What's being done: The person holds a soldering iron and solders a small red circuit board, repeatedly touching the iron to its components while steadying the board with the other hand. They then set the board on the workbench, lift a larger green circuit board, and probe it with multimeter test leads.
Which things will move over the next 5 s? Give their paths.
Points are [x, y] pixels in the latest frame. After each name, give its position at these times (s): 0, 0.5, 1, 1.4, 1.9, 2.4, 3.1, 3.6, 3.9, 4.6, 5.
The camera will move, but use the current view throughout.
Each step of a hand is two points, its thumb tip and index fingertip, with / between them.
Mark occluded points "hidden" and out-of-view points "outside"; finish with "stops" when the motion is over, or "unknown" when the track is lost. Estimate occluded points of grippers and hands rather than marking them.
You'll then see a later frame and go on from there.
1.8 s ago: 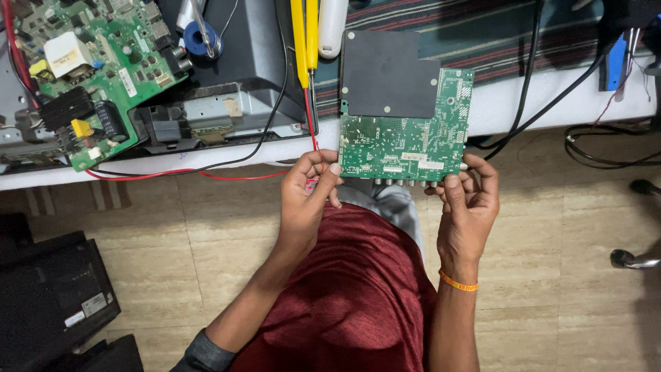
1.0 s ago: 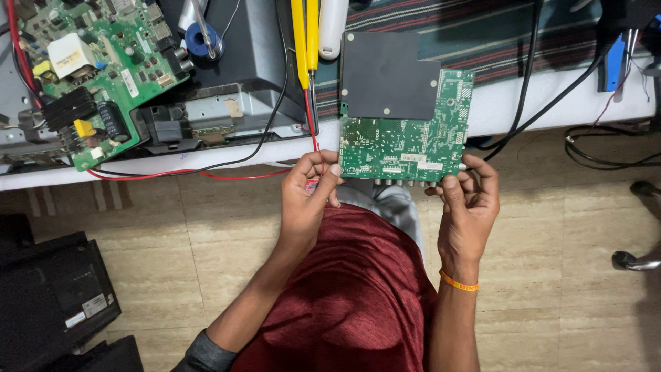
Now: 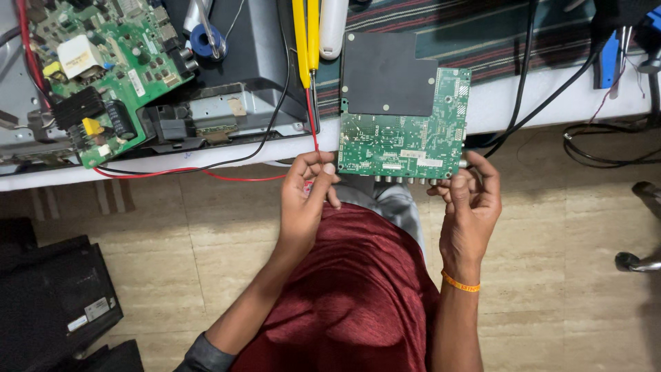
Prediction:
small red circuit board: [309, 188] [370, 181] [441, 174] [492, 66] [483, 87] stops
yellow test probe with red lead: [301, 39] [301, 39] [301, 39] [301, 39] [301, 39] [312, 19] [322, 27] [360, 280] [343, 301] [325, 139] [324, 133]
yellow test probe with black lead: [313, 29] [313, 29] [313, 29] [313, 29] [313, 29] outside [308, 6] [367, 247] [389, 253] [447, 235] [440, 217]
left hand: [330, 168]/[332, 157] [370, 200]/[384, 189] [394, 195]/[397, 163] [356, 187]/[359, 178] [264, 164]/[259, 165] [297, 127]/[288, 109] [282, 97]/[277, 53] [379, 254]/[396, 244] [379, 270]/[398, 250] [357, 134]/[358, 119] [352, 126]/[354, 114]
right hand: [462, 174]/[472, 155] [370, 234]/[377, 213] [443, 181]/[453, 173] [498, 86]/[502, 76] [452, 112]/[457, 101] [321, 51]/[320, 17] [359, 60]/[358, 40] [392, 289]/[408, 252] [390, 257]/[410, 222] [428, 214]/[444, 204] [427, 191]/[442, 181]

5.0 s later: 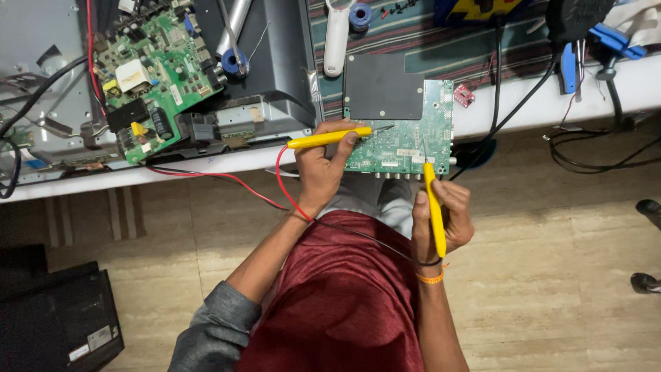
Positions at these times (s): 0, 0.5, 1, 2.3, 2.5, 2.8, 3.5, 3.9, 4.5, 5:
yellow test probe with black lead: [435, 209] [432, 204] [428, 196] [431, 200] [424, 202] stops
right hand: [424, 192]/[437, 183] [419, 189]/[430, 179] [414, 180]/[423, 169] [419, 184]/[427, 174] [412, 186]/[420, 176] stops

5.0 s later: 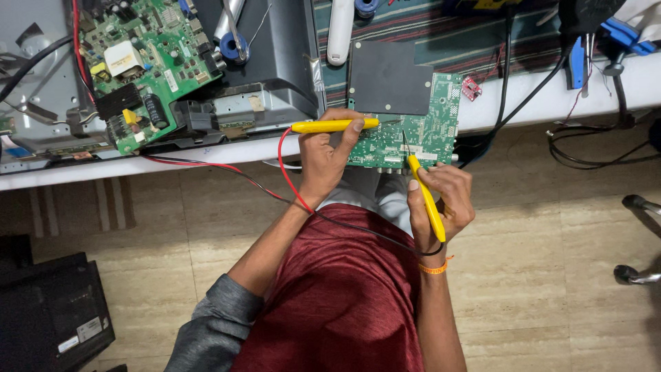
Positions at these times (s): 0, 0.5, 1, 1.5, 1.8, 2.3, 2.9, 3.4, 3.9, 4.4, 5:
yellow test probe with red lead: [335, 125] [332, 124] [332, 121] [313, 129] [306, 134] [330, 190] [331, 176] [372, 223] [359, 189] [312, 140] [319, 147]
yellow test probe with black lead: [428, 198] [427, 196] [438, 195] [448, 199] [448, 200] [353, 185] [346, 166] [379, 211] [388, 138] [362, 193] [426, 204]
left hand: [360, 122]/[363, 118] [358, 122]/[359, 117] [355, 118]/[357, 115] [339, 125]/[340, 117] [332, 129]/[332, 120] [350, 199]/[358, 157] [350, 172]/[370, 137] [398, 223]/[406, 183] [391, 177]/[398, 159] [342, 128]/[348, 120] [352, 139]/[350, 121]
right hand: [413, 180]/[420, 172] [415, 179]/[422, 169] [427, 178]/[435, 168] [437, 182]/[448, 172] [439, 185]/[450, 175] [342, 201]/[357, 172] [354, 204]/[363, 163] [395, 207]/[409, 187] [401, 169]/[417, 140] [375, 182]/[376, 166] [414, 210]/[423, 191]

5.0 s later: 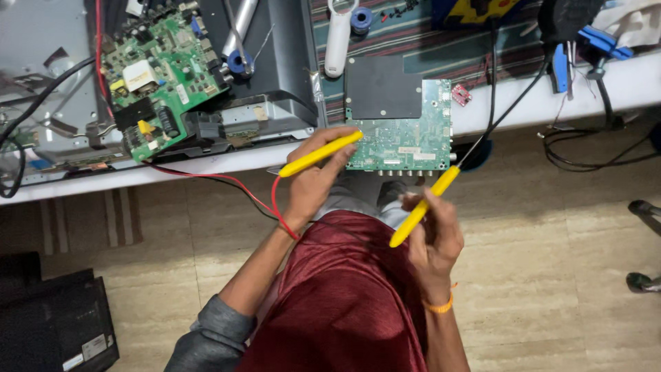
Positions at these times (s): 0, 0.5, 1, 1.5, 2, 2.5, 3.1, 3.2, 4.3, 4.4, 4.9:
yellow test probe with red lead: [320, 154] [341, 153] [341, 152] [341, 152] [342, 152] [342, 153] [342, 152] [342, 152] [301, 123] [306, 95] [324, 104]
yellow test probe with black lead: [424, 207] [435, 208] [428, 201] [421, 196] [420, 196] [420, 195] [420, 195] [420, 195] [325, 96] [324, 75] [330, 84]
left hand: [351, 145]/[349, 128] [368, 148]/[366, 134] [369, 147]/[366, 133] [370, 147]/[368, 133] [370, 147]/[368, 132] [370, 147]/[367, 133] [371, 146]/[367, 132] [371, 146]/[367, 132] [300, 100]/[312, 70] [299, 80]/[311, 54] [304, 80]/[319, 56]
right hand: [413, 213]/[421, 194] [427, 187]/[440, 172] [414, 180]/[421, 167] [407, 177]/[414, 162] [405, 177]/[413, 162] [405, 177]/[412, 161] [407, 177]/[413, 161] [406, 177]/[413, 162] [487, 63]/[500, 55] [476, 59]/[497, 46] [484, 94]/[501, 77]

